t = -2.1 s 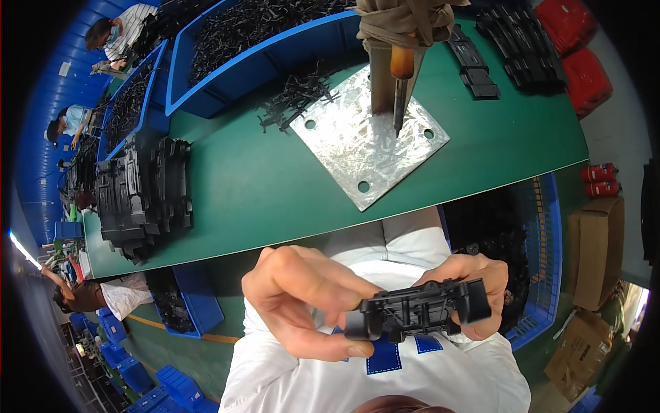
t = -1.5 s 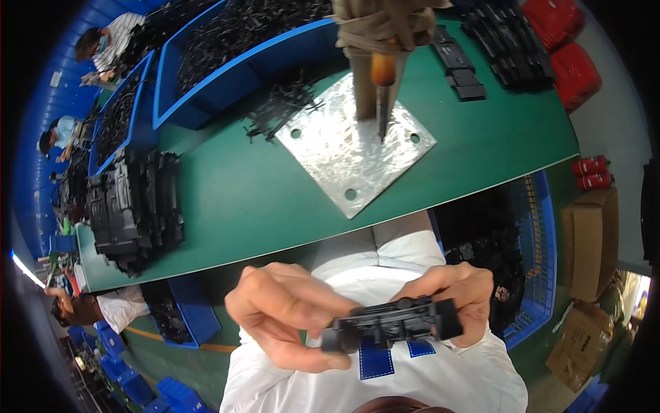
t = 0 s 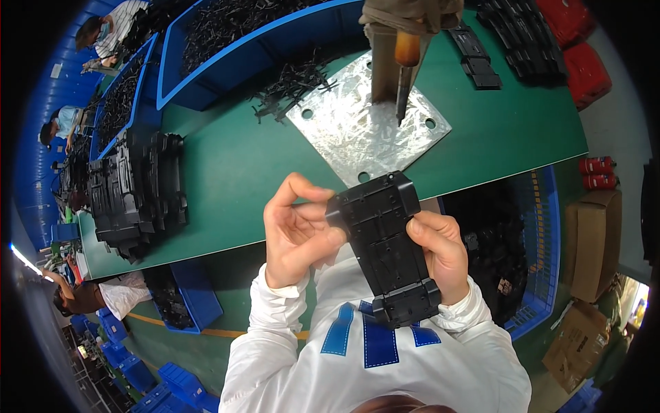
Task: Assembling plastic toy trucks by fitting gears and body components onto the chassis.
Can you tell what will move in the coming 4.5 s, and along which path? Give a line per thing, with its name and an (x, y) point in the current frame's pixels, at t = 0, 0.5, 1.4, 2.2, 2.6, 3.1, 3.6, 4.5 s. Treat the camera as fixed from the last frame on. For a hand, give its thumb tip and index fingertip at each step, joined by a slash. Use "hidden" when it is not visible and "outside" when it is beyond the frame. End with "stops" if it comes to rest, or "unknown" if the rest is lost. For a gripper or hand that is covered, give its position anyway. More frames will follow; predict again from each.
black plastic toy truck chassis: (385, 249) (360, 247) (364, 235) (94, 188) (98, 182) hidden hidden hidden
black plastic toy truck chassis: (473, 56) (473, 56) (473, 56) (473, 56) (473, 56) (473, 56) (475, 30) (440, 230)
left hand: (336, 234)/(316, 197) (316, 225)/(304, 192) (355, 269)/(346, 261) (114, 183)/(107, 187) (126, 168)/(118, 180) (149, 206)/(144, 210) (235, 185)/(227, 177) (289, 110)/(279, 109)
right hand: (410, 227)/(387, 216) (387, 219)/(366, 213) (392, 206)/(388, 212) (412, 203)/(394, 194) (490, 188)/(475, 176) (538, 96)/(543, 84) (461, 49)/(488, 24) (440, 238)/(434, 220)

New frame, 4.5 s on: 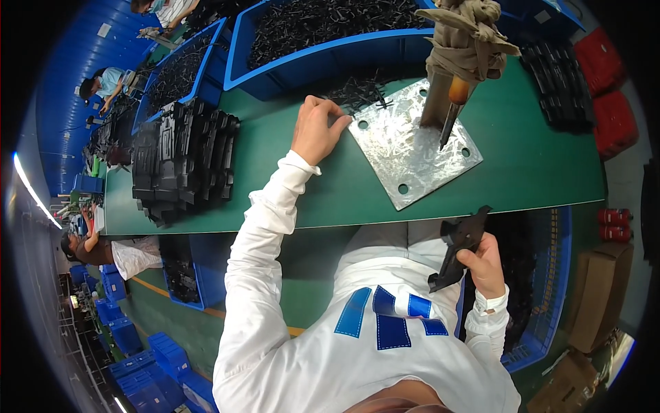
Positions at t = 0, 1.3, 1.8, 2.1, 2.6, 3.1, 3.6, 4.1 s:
black plastic toy truck chassis: (460, 248) (425, 256) (416, 252) (409, 246) (398, 240) (396, 238) (396, 239) (395, 244)
small black cross-shaped plastic part: hidden (366, 176) (374, 214) (379, 222) (392, 232) (392, 234) hidden hidden
left hand: (347, 120)/(337, 118) (358, 184)/(358, 178) (363, 218)/(366, 208) (368, 227)/(372, 216) (377, 237)/(377, 226) (375, 234)/(382, 226) (375, 234)/(385, 228) (372, 238)/(388, 234)
right hand: (458, 255)/(456, 239) (424, 250)/(440, 202) (415, 247)/(431, 201) (408, 243)/(422, 197) (393, 246)/(412, 198) (391, 248)/(408, 199) (390, 250)/(406, 205) (391, 257)/(410, 210)

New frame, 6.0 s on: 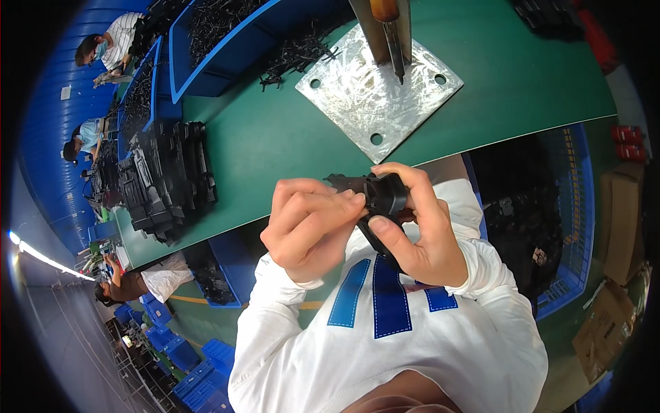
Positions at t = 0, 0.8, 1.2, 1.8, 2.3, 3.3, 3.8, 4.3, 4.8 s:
black plastic toy truck chassis: (377, 206) (373, 214) (371, 212) (376, 216) (383, 238) (383, 228) (381, 217) (383, 222) (386, 223)
left hand: (354, 205)/(357, 199) (355, 217)/(358, 224) (351, 213)/(352, 223) (354, 217)/(360, 227) (363, 217)/(355, 209) (354, 212)/(357, 215) (358, 222)/(366, 227) (361, 232)/(368, 235) (360, 240)/(372, 238)
right hand: (375, 225)/(381, 169) (375, 233)/(379, 183) (376, 234)/(374, 179) (383, 236)/(377, 185) (391, 209)/(387, 163) (387, 220)/(377, 172) (392, 233)/(384, 183) (386, 239)/(387, 192) (388, 244)/(388, 194)

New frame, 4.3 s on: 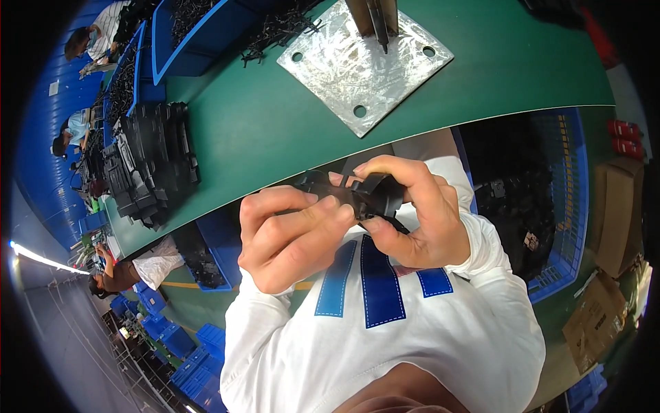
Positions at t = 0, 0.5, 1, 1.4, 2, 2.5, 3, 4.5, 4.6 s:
black plastic toy truck chassis: (363, 196) (366, 197) (370, 184) (390, 191) (395, 192) (398, 186) (394, 189) (407, 167) (400, 163)
left hand: (341, 208)/(346, 210) (340, 216)/(351, 213) (346, 196)/(360, 194) (356, 188)/(335, 144) (356, 185)/(348, 157) (367, 190)/(355, 129) (364, 188)/(341, 133) (379, 171)/(382, 144) (381, 172)/(382, 144)
right hand: (367, 215)/(365, 162) (369, 220)/(367, 165) (360, 211)/(376, 154) (395, 183)/(404, 139) (400, 192)/(411, 142) (411, 156)/(411, 123) (401, 176)/(406, 134) (416, 149)/(410, 117) (416, 144)/(405, 114)

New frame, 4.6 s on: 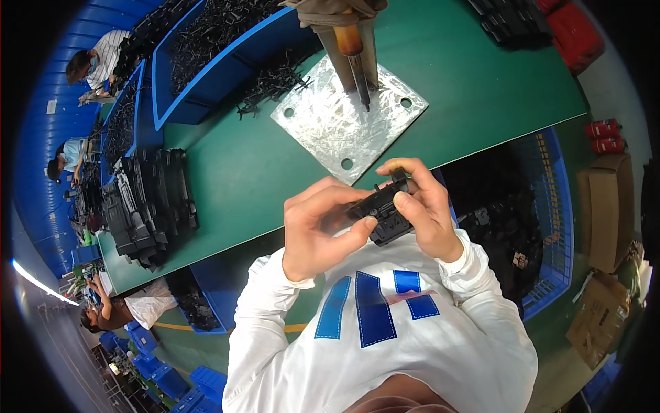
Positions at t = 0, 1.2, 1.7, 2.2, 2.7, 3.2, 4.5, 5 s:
black plastic toy truck chassis: (385, 212) (375, 202) (380, 194) (419, 187) (404, 181) (395, 180) stops
left hand: (368, 220)/(368, 196) (364, 211)/(357, 189) (366, 211)/(363, 179) (300, 104)/(292, 86) (348, 139)/(348, 133) (346, 140)/(339, 146) (341, 138)/(333, 144) (341, 139)/(333, 144)
right hand: (397, 194)/(387, 168) (373, 224)/(362, 202) (371, 213)/(367, 184) (425, 136)/(391, 137) (408, 131)/(371, 133) (407, 132)/(371, 130) (401, 129)/(364, 128) (402, 129)/(365, 129)

